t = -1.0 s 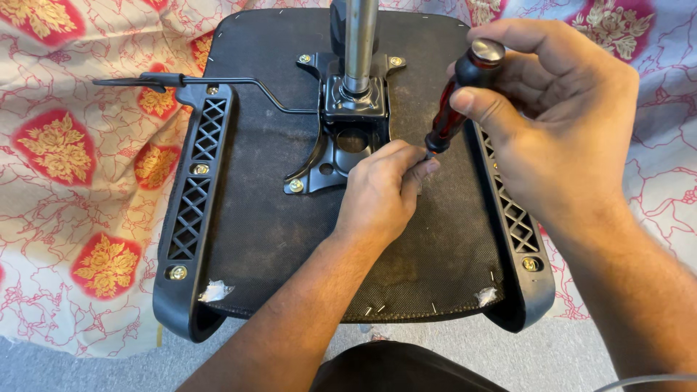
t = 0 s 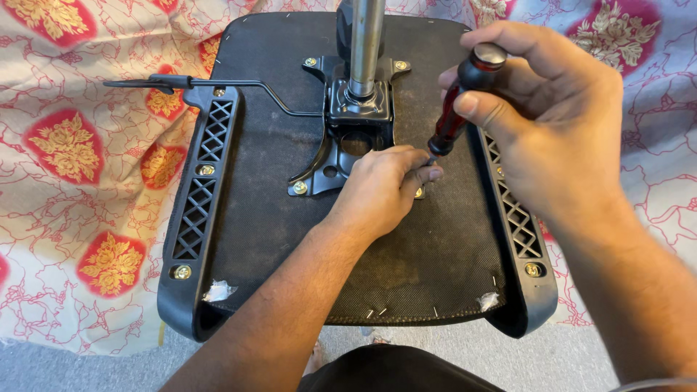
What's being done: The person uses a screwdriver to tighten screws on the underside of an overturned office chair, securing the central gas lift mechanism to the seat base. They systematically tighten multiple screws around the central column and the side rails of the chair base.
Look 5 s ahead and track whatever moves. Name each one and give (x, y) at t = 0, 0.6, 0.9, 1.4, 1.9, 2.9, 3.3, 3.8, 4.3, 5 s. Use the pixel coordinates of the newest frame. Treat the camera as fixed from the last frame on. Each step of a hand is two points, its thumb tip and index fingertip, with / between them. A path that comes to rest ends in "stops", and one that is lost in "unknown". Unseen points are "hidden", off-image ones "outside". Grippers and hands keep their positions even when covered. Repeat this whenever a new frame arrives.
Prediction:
red and black screwdriver: (453, 115) (337, 74) (309, 94) (311, 100) (305, 102) (292, 110) (289, 108) (302, 108) (308, 109) (309, 103)
left hand: (439, 172)/(430, 167) (344, 142)/(343, 138) (318, 150)/(319, 145) (319, 152)/(317, 145) (323, 158)/(321, 152) (322, 165)/(319, 160) (321, 166)/(318, 160) (322, 153)/(314, 138) (329, 149)/(308, 121) (325, 139)/(306, 109)
right hand: (460, 101)/(471, 41) (336, 43)/outside (296, 65)/(288, 8) (295, 80)/(284, 14) (283, 75)/(255, 12) (287, 83)/(256, 36) (282, 87)/(256, 32) (280, 79)/(272, 32) (275, 83)/(259, 15) (284, 72)/(259, 16)

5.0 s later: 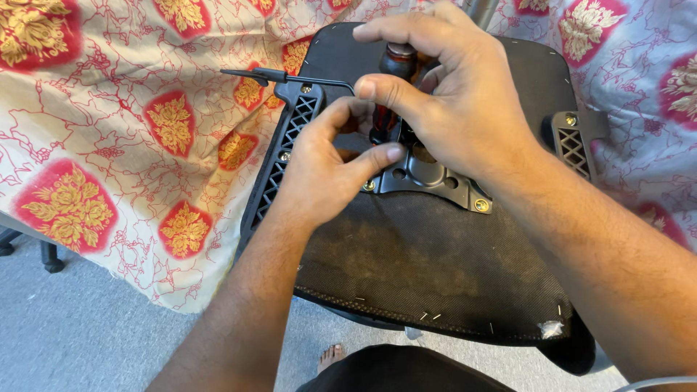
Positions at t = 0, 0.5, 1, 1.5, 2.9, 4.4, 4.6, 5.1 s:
red and black screwdriver: (386, 112) (378, 112) (378, 114) (376, 117) (388, 123) (384, 127) (382, 126) (381, 119)
left hand: (392, 148)/(377, 117) (387, 141)/(377, 110) (388, 148)/(376, 124) (390, 147)/(383, 130) (396, 153)/(402, 147) (400, 158)/(407, 162) (399, 155)/(407, 160) (394, 147)/(403, 146)
right hand: (374, 82)/(361, 30) (377, 82)/(349, 21) (370, 87)/(350, 33) (364, 99)/(349, 42) (336, 49)/(370, 97) (338, 61)/(374, 103) (337, 61)/(371, 100) (339, 48)/(370, 86)

